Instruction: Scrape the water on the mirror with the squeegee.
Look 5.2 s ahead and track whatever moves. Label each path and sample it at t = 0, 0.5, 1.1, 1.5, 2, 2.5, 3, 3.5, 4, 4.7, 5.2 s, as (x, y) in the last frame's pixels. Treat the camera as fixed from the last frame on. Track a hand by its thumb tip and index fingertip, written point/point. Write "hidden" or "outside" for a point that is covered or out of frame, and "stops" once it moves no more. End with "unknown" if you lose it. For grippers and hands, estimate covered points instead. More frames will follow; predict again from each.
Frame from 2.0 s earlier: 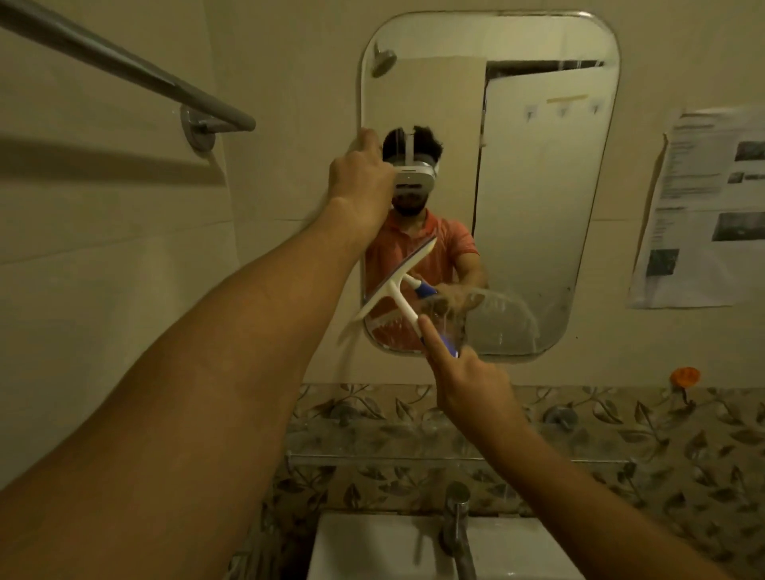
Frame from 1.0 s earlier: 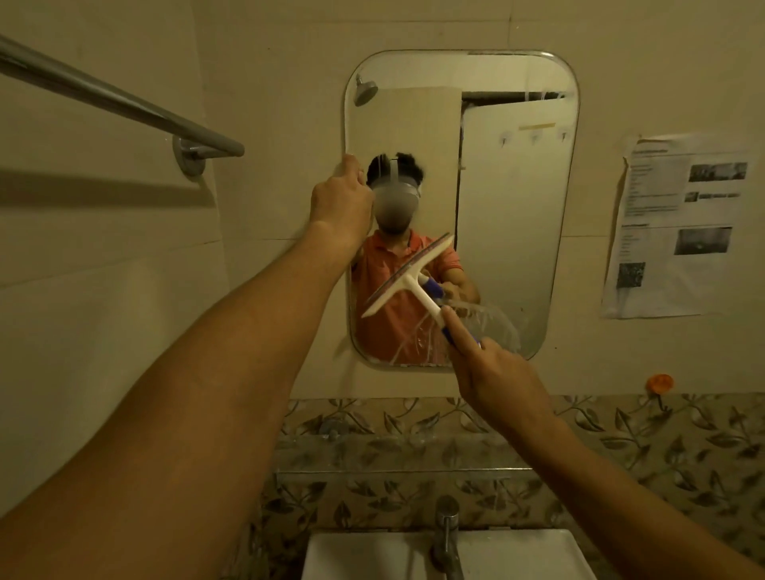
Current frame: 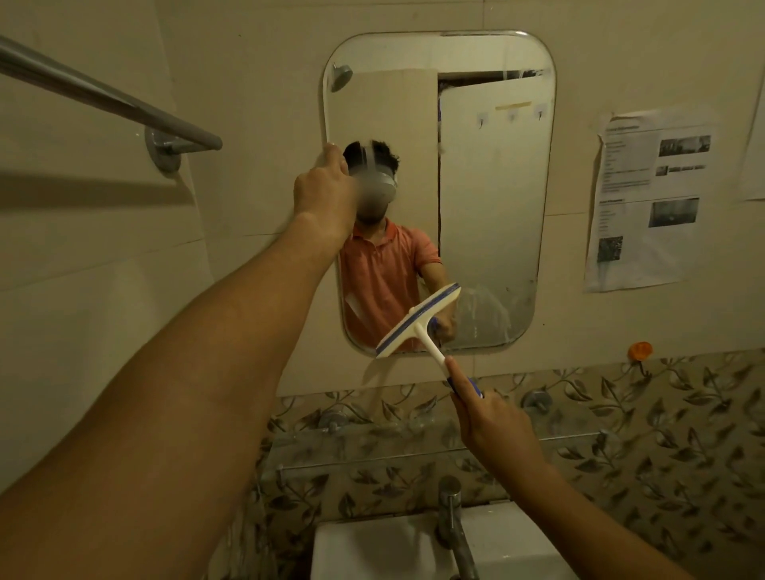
white squeegee with blue handle: (429, 343) (379, 325) (403, 335) (445, 337) (463, 334) (385, 256) (398, 321) (439, 276) (436, 109) (393, 69) (389, 189)
left hand: (338, 216)/(334, 183) (348, 206)/(339, 168) (346, 201)/(335, 172) (351, 244)/(339, 202) (354, 216)/(338, 191) (343, 211)/(342, 179) (339, 214)/(336, 189) (340, 217)/(337, 198) (339, 199)/(336, 168) (331, 199)/(335, 156) (336, 148)/(343, 95)
right hand: (457, 419)/(455, 364) (424, 373)/(406, 322) (463, 384)/(426, 329) (505, 381)/(471, 329) (509, 380)/(497, 324) (413, 313)/(408, 252) (429, 383)/(425, 326) (462, 326)/(468, 276) (437, 153)/(456, 101) (387, 132)/(405, 61) (373, 240)/(403, 184)

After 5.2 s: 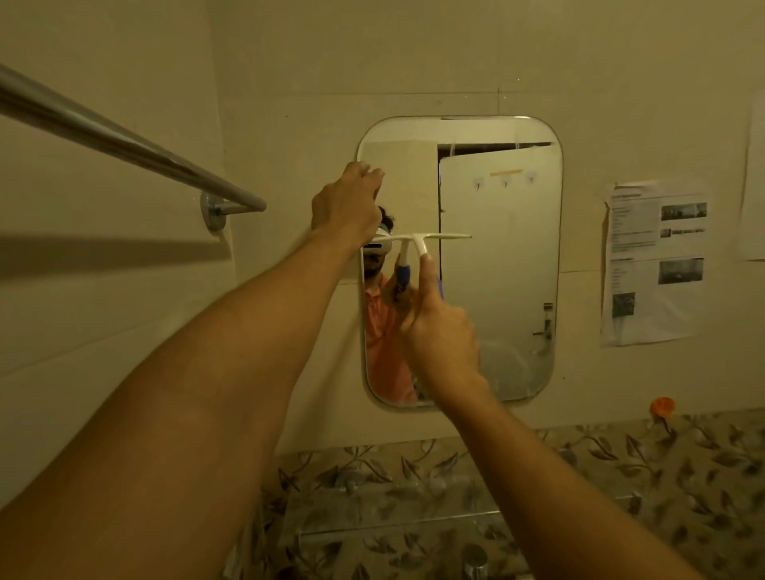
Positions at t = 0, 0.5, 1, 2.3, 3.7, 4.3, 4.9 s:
white squeegee with blue handle: (422, 250) (423, 331) (412, 254) (421, 312) (413, 369) (431, 400) (440, 376)
left hand: (368, 211)/(377, 166) (358, 246)/(372, 196) (361, 237)/(374, 197) (367, 245)/(373, 198) (390, 290)/(370, 203) (386, 287)/(372, 199) (381, 278)/(377, 215)
right hand: (406, 296)/(435, 246) (417, 389)/(437, 330) (405, 298)/(425, 250) (419, 370)/(441, 319) (424, 436)/(436, 381) (455, 472)/(458, 418) (479, 430)/(466, 378)

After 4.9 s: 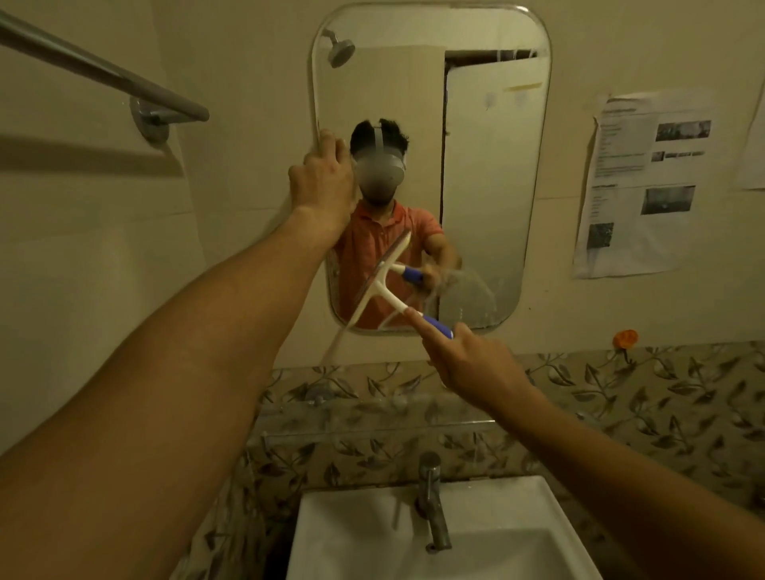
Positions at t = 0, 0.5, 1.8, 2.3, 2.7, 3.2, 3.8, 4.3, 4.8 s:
white squeegee with blue handle: (393, 300) (388, 312) (472, 330) (445, 262) (467, 304) (488, 329) (537, 243) (506, 337) (489, 365)
left hand: (340, 200)/(332, 127) (370, 230)/(338, 137) (367, 231)/(336, 130) (368, 228)/(337, 131) (368, 233)/(338, 132) (370, 230)/(338, 130) (361, 217)/(335, 133) (361, 226)/(335, 131) (362, 223)/(335, 131)
right hand: (429, 352)/(417, 302) (433, 358)/(407, 313) (523, 386)/(498, 332) (469, 318)/(468, 267) (490, 365)/(492, 313) (504, 384)/(513, 338) (522, 281)/(552, 247) (494, 374)/(516, 344) (480, 399)/(497, 364)

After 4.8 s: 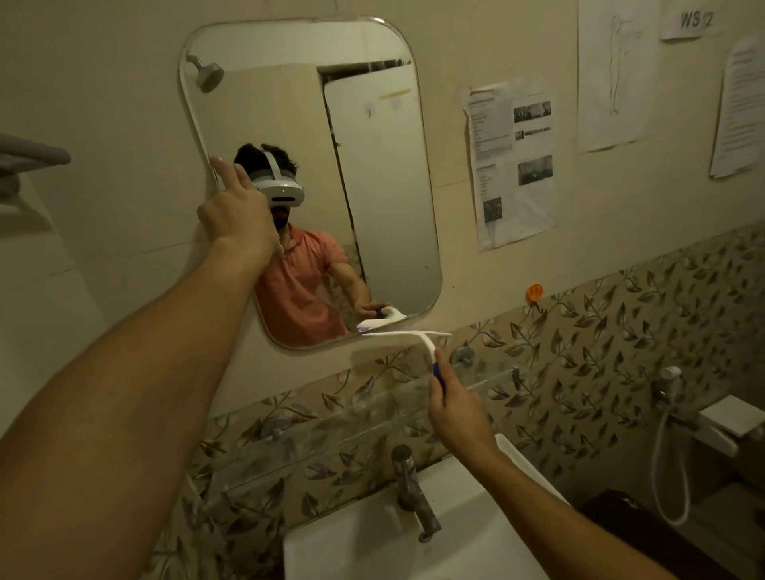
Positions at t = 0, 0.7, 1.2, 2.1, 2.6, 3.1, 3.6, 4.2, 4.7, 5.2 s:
white squeegee with blue handle: (432, 347) (414, 162) (391, 27) (394, 167) (382, 26) (376, 115) (407, 30) (396, 53) (371, 134) (384, 60)
right hand: (431, 380)/(438, 344) (415, 199)/(425, 159) (397, 59)/(394, 14) (397, 211)/(406, 165) (386, 58)/(387, 8) (374, 160)/(387, 112) (404, 60)/(420, 17) (385, 89)/(408, 47) (358, 180)/(380, 135) (371, 105)/(397, 61)

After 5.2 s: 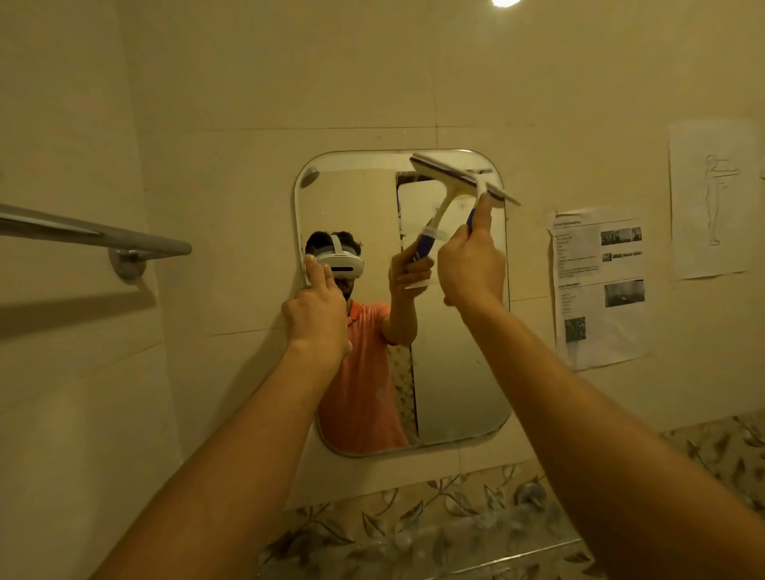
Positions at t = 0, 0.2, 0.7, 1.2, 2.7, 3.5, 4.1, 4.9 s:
white squeegee with blue handle: (480, 189) (447, 260) (487, 170) (441, 213) (371, 258) (365, 239) (368, 224) (344, 206)
left hand: (346, 338)/(323, 255) (345, 333)/(321, 255) (346, 340)/(320, 256) (340, 328)/(320, 255) (340, 334)/(322, 286) (340, 332)/(328, 303) (337, 333)/(331, 311) (338, 337)/(328, 314)
right hand: (463, 226)/(492, 190) (428, 302)/(456, 261) (470, 205)/(497, 171) (433, 260)/(457, 218) (386, 316)/(391, 260) (375, 287)/(379, 235) (381, 262)/(376, 213) (360, 254)/(355, 200)

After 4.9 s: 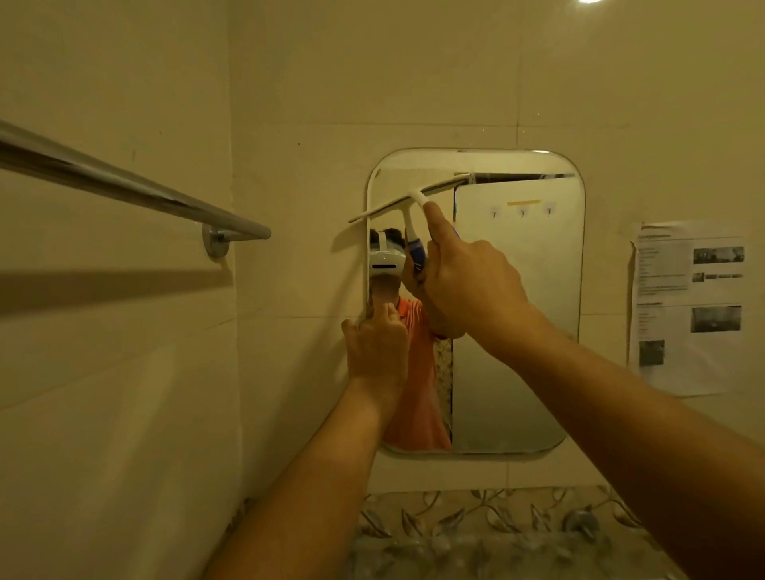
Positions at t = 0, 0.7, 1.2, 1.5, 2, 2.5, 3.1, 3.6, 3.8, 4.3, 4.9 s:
white squeegee with blue handle: (422, 201) (454, 245) (420, 178) (428, 235) (457, 307) (469, 149) (500, 269) (537, 200) (558, 158) (549, 242) (593, 211)
left hand: (396, 332)/(389, 309) (393, 330)/(392, 301) (393, 324)/(384, 298) (403, 342)/(382, 321) (399, 347)/(385, 328) (397, 347)/(381, 330) (404, 348)/(385, 319) (393, 351)/(389, 318) (393, 348)/(387, 317) (404, 350)/(385, 321) (403, 345)/(391, 318)
right hand: (432, 251)/(433, 196) (463, 286)/(467, 238) (432, 216)/(430, 167) (439, 288)/(441, 230) (464, 368)/(474, 304) (480, 173)/(479, 130) (503, 321)/(517, 268) (534, 236)/(548, 188) (553, 179)/(563, 140) (535, 281)/(562, 237) (582, 239)/(602, 203)

